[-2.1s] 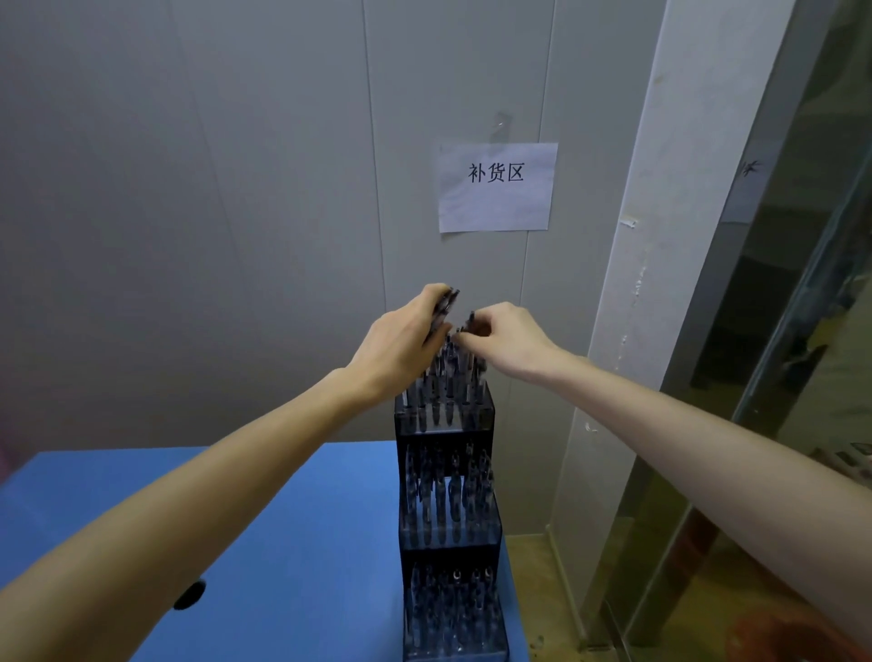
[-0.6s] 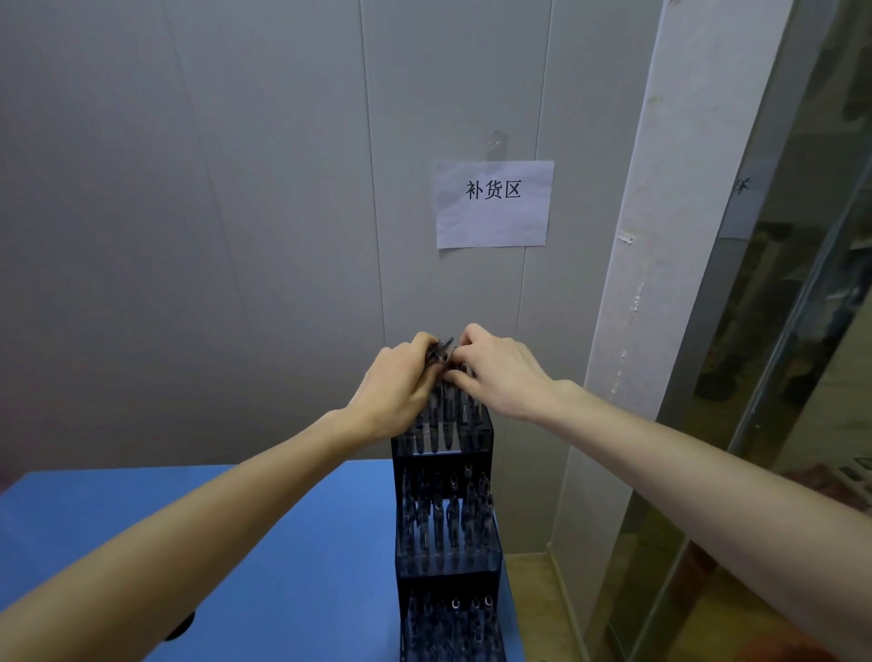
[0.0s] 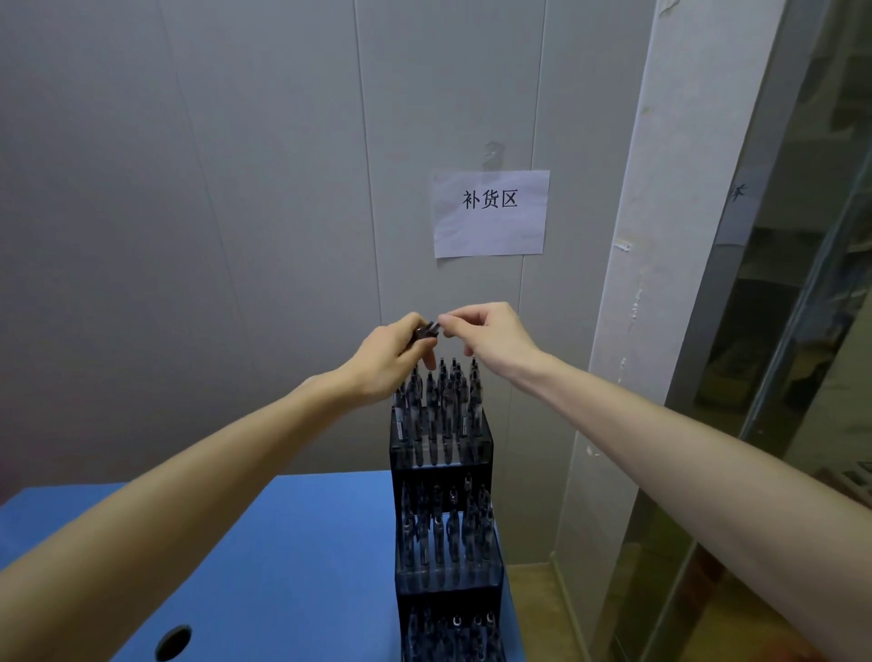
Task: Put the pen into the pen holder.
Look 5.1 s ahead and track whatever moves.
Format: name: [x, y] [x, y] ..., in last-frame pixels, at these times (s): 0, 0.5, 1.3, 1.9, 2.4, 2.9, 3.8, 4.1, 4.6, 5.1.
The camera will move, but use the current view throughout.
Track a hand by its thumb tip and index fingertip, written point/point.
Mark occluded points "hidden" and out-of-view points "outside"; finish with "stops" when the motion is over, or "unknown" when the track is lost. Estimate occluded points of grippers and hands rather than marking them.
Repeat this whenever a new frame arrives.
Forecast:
black gel pen: [428, 330] [452, 332] [433, 381] hidden hidden hidden hidden hidden hidden hidden
black gel pen: [418, 336] [371, 327] [400, 332] [405, 326] [440, 371] [454, 478] [455, 508] [457, 517] [455, 522] hidden
left hand: [431, 336]/[430, 346] [394, 288]/[383, 306] [398, 305]/[396, 308] [407, 297]/[402, 297] [448, 353]/[438, 349] [459, 450]/[452, 435] [458, 499]/[450, 485] [463, 502]/[446, 497] [455, 499]/[436, 508] [455, 501]/[441, 492]
right hand: [442, 315]/[439, 322] [472, 280]/[473, 289] [425, 349]/[426, 352] [461, 344]/[463, 332] [495, 374]/[502, 366] [494, 460]/[504, 450] [494, 494]/[484, 495] [497, 493]/[484, 490] [489, 481]/[473, 479] [485, 474]/[495, 501]

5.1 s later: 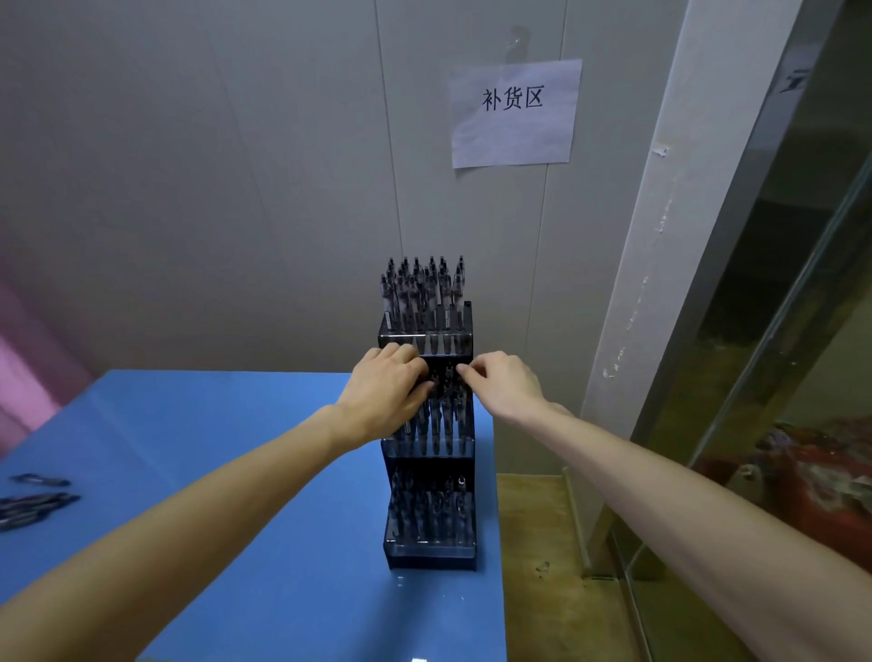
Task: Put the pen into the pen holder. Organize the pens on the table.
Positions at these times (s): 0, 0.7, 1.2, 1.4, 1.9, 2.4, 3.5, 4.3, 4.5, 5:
bunch of black gel pens: [25, 516] [25, 516] [25, 516] [25, 516] [25, 516] [25, 516] [43, 521] [65, 507] stops
bunch of black gel pens: [38, 496] [38, 496] [38, 496] [38, 496] [38, 496] [28, 492] [71, 484] [113, 459] [115, 463] [113, 477]
left hand: [430, 380]/[421, 375] [265, 482]/[234, 441] outside outside outside outside [36, 480]/[7, 491] [57, 487]/[44, 472] [60, 483]/[42, 468] [60, 489]/[33, 483]
right hand: [461, 360]/[470, 386] [337, 453]/[342, 403] [63, 540]/[89, 480] outside/[3, 516] outside/[2, 494] [10, 504]/[24, 476] [38, 476]/[66, 458] [89, 450]/[98, 448] [88, 456]/[102, 451] [88, 459]/[100, 451]

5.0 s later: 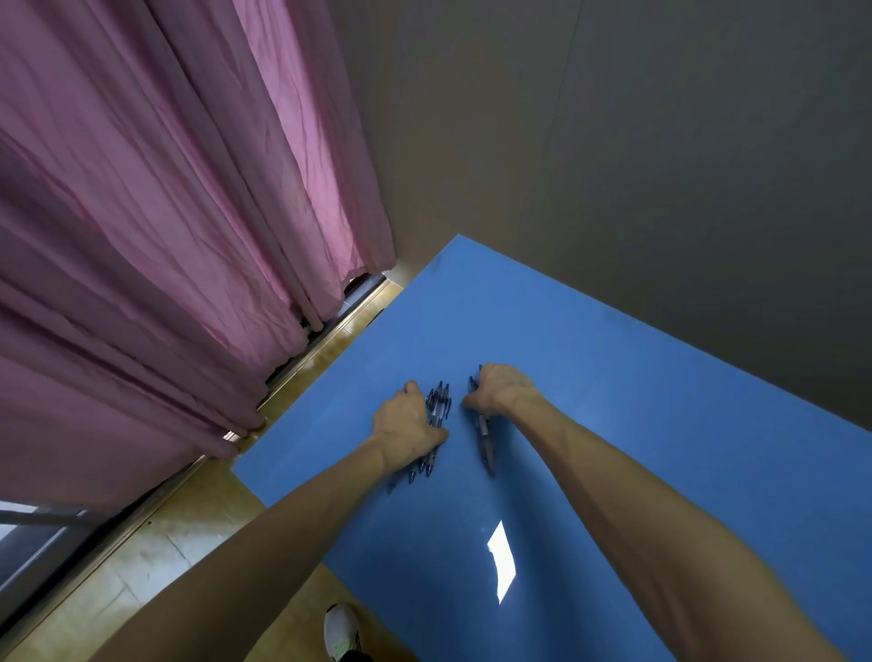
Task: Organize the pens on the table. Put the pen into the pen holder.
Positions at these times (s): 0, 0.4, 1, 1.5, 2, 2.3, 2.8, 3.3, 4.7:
bunch of black gel pens: [429, 431] [447, 411] [431, 405] [527, 527] outside hidden hidden outside outside
bunch of black gel pens: [482, 422] [498, 434] [518, 451] outside hidden hidden hidden outside outside
left hand: [446, 432]/[413, 401] [439, 420]/[433, 398] [447, 387]/[437, 400] [574, 531]/[547, 533] unknown
right hand: [473, 399]/[485, 392] [495, 406]/[509, 420] [525, 425]/[524, 441] outside unknown

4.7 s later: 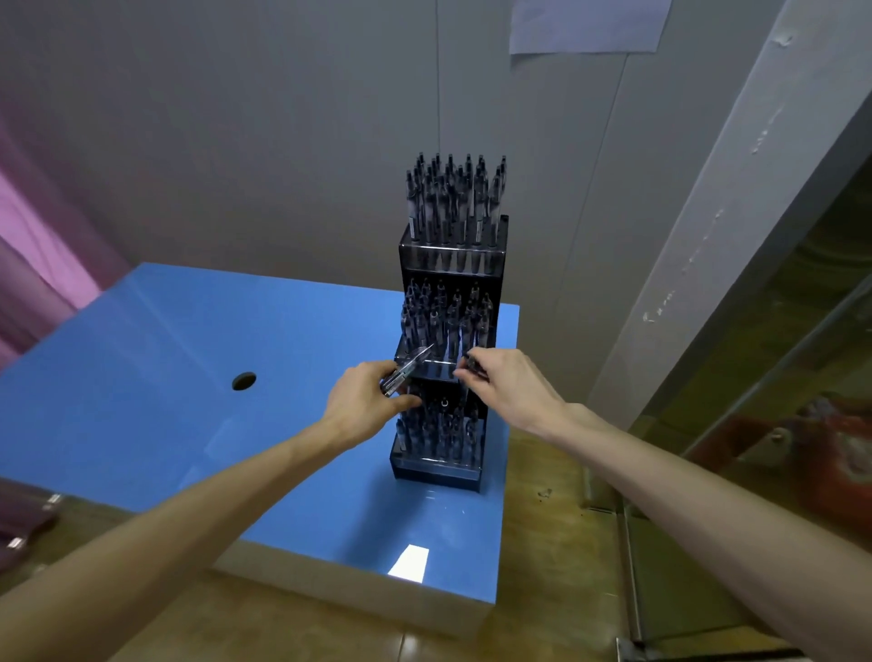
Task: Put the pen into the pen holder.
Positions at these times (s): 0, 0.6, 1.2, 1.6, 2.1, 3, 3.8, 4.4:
bunch of black gel pens: [402, 374] [408, 375] [411, 383] [416, 387] [409, 380] [395, 332] [418, 350] [424, 366]
bunch of black gel pens: [474, 369] [462, 372] [450, 382] [452, 385] [475, 374] [500, 369] [487, 385] [487, 390]
left hand: [419, 395]/[395, 395] [419, 403]/[386, 393] [421, 413]/[393, 402] [417, 418]/[400, 407] [425, 404]/[391, 403] [416, 347]/[409, 354] [432, 365]/[422, 369] [426, 389]/[422, 388]
right hand: [458, 371]/[475, 379] [451, 377]/[466, 388] [441, 382]/[452, 391] [441, 385]/[456, 396] [455, 364]/[478, 396] [493, 352]/[501, 361] [467, 376]/[482, 383] [471, 379]/[480, 386]

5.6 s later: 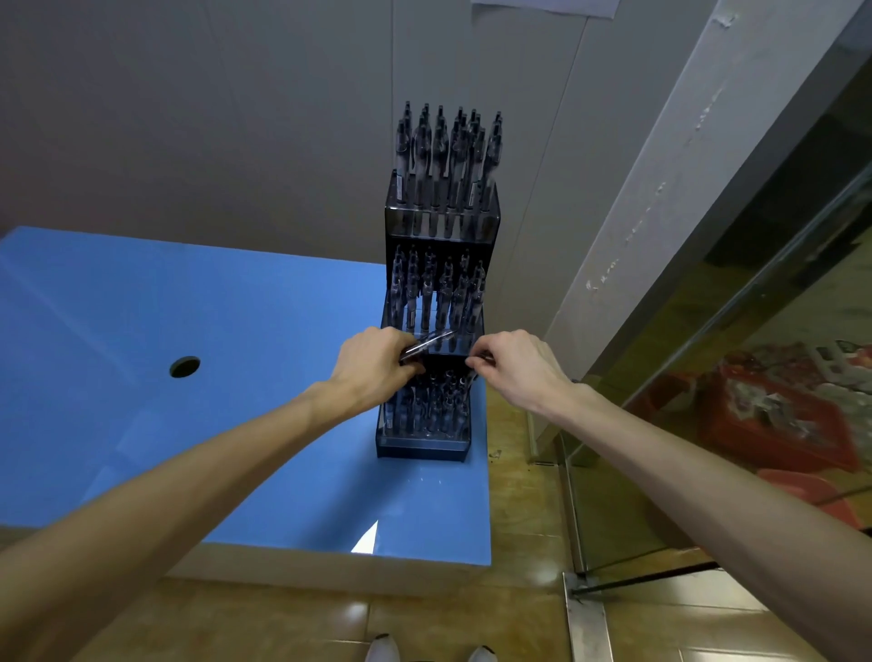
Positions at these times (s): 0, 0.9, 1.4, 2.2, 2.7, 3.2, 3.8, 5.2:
bunch of black gel pens: [418, 349] [409, 348] [405, 344] [422, 205] [450, 188] [449, 231] [447, 219] [441, 178]
bunch of black gel pens: [480, 363] [465, 368] [443, 365] [532, 309] [533, 217] [496, 234] [486, 244] hidden
left hand: [418, 362]/[408, 365] [410, 362]/[405, 358] [406, 357]/[399, 357] [435, 207]/[415, 219] [459, 197]/[437, 202] [452, 249]/[431, 257] [453, 243]/[441, 244] [468, 208]/[463, 209]
right hand: [467, 353]/[471, 356] [446, 365]/[457, 375] [434, 362]/[445, 379] [541, 234]/[525, 292] [540, 183]/[539, 207] [482, 232]/[495, 234] [480, 229]/[497, 245] [455, 173]/[450, 184]

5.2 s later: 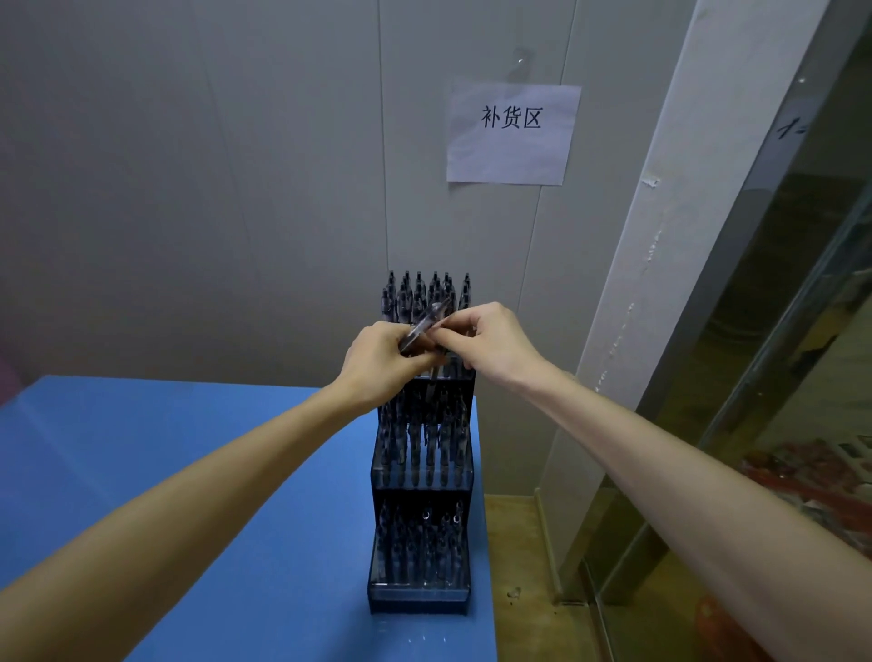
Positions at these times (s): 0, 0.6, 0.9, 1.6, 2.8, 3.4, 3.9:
bunch of black gel pens: [420, 332] [341, 367] [350, 376] [358, 387] [386, 456] [393, 459] [407, 474]
black gel pen: [432, 321] [439, 383] [430, 389] [421, 401] [430, 523] [425, 537] [429, 541]
left hand: [445, 355]/[441, 355] [347, 350]/[358, 360] [348, 363]/[361, 366] [371, 381]/[362, 389] [376, 461]/[372, 451] [399, 461]/[384, 449] [412, 479]/[399, 466]
right hand: [431, 328]/[428, 337] [430, 357]/[443, 373] [423, 357]/[435, 377] [411, 372]/[432, 387] [430, 493]/[443, 508] [419, 506]/[446, 528] [430, 512]/[433, 518]

